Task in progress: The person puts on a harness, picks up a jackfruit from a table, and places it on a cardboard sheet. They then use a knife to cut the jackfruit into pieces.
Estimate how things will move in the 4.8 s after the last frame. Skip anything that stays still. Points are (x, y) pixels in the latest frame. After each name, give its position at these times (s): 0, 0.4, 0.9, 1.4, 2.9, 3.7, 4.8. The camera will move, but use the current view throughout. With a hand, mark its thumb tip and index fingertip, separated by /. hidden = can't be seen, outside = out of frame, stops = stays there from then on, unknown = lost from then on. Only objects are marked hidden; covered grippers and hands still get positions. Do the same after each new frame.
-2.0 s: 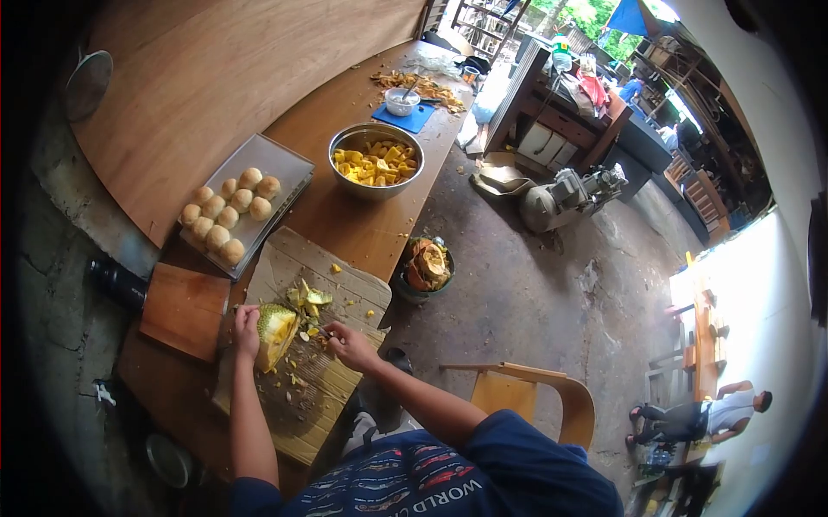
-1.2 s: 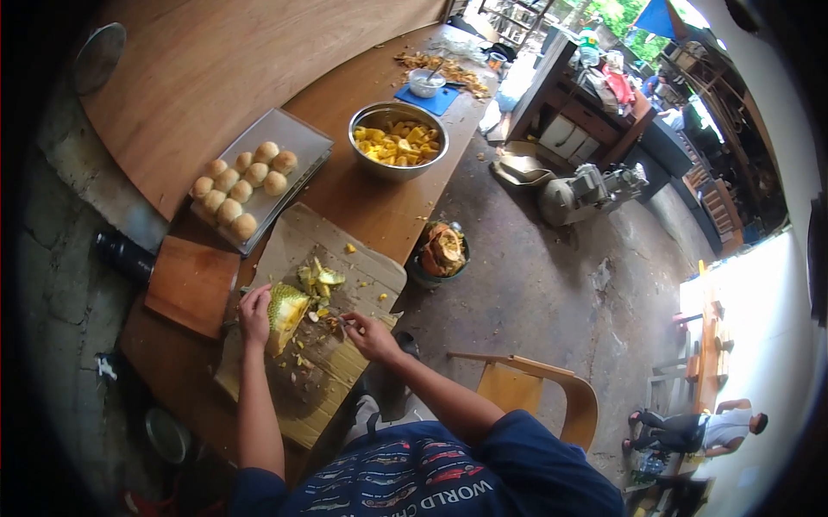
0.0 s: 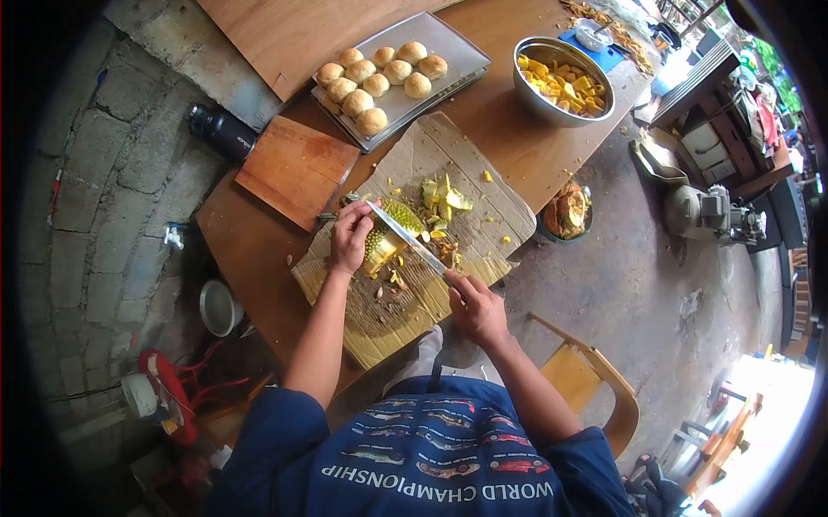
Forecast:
spiky green jackfruit piece: (388, 234) (386, 235) (381, 235) (378, 233) (382, 239) (374, 239) (371, 243)
long kitchen knife: (411, 242) (403, 235) (398, 221) (396, 219) (403, 220) (426, 250) (422, 258)
left hand: (367, 219)/(374, 210) (363, 218)/(368, 211) (357, 211)/(365, 203) (351, 210)/(362, 202) (362, 211)/(366, 214) (347, 213)/(353, 212) (350, 213)/(355, 211)
right hand: (453, 295)/(449, 274) (440, 281)/(437, 263) (431, 265)/(428, 248) (428, 258)/(426, 243) (429, 256)/(427, 243) (441, 278)/(442, 266) (437, 287)/(437, 273)

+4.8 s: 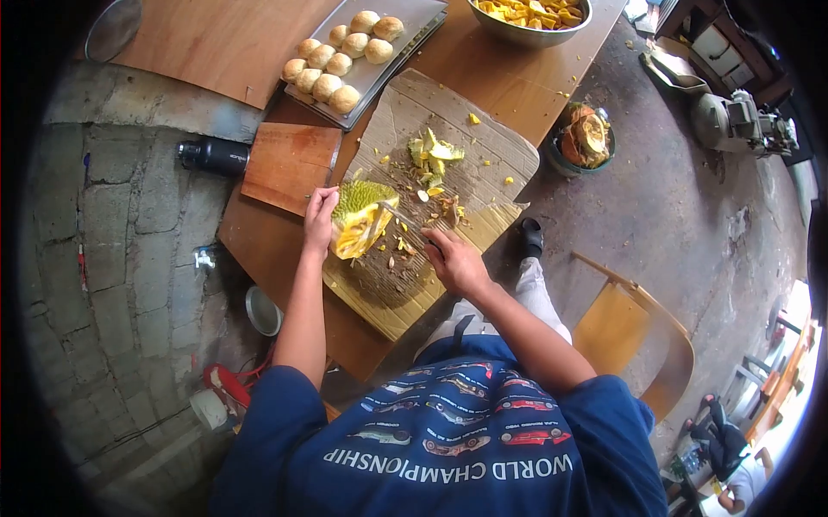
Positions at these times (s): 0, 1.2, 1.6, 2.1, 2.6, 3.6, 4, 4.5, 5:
long kitchen knife: (406, 221) (388, 188) (395, 189) (413, 217) (394, 204) (403, 219) (405, 217) (395, 208) (392, 209)
left hand: (333, 195)/(339, 191) (335, 200)/(341, 194) (335, 201)/(340, 195) (329, 204)/(335, 198) (333, 211)/(337, 204) (323, 217)/(329, 209) stops
right hand: (428, 248)/(426, 234) (414, 219)/(413, 209) (406, 206)/(408, 201) (428, 234)/(430, 226) (418, 229)/(418, 222) (430, 245)/(429, 235) (426, 241)/(427, 235) (413, 234)/(415, 230) (405, 230)/(410, 224)

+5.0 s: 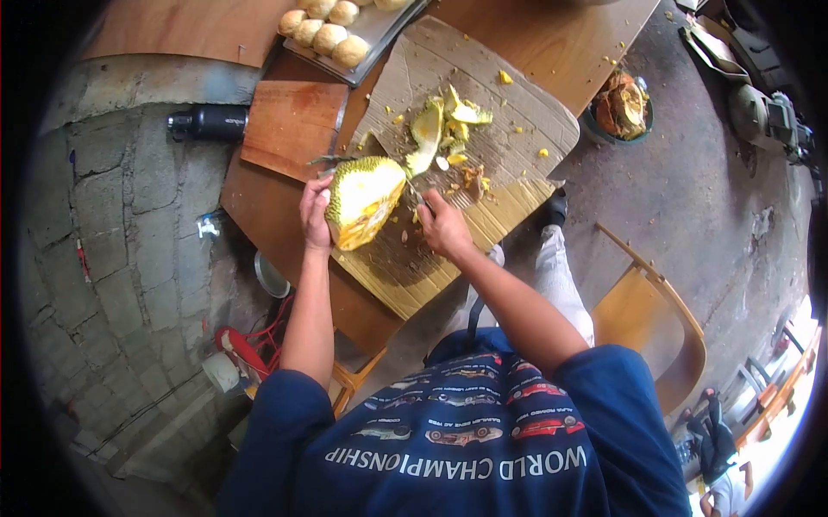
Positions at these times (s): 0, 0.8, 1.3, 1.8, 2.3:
spiky green jackfruit piece: (366, 199) (361, 206) (374, 203) (361, 208) (341, 211)
long kitchen knife: (406, 180) (432, 188) (422, 205) (415, 210) (464, 149)
left hand: (323, 194)/(330, 181) (330, 200)/(334, 184) (335, 164)/(340, 175) (283, 167)/(329, 167) (280, 192)/(314, 185)
right hand: (421, 205)/(426, 198) (469, 234)/(470, 221) (456, 250)/(459, 233) (447, 256)/(452, 237) (500, 195)/(507, 168)

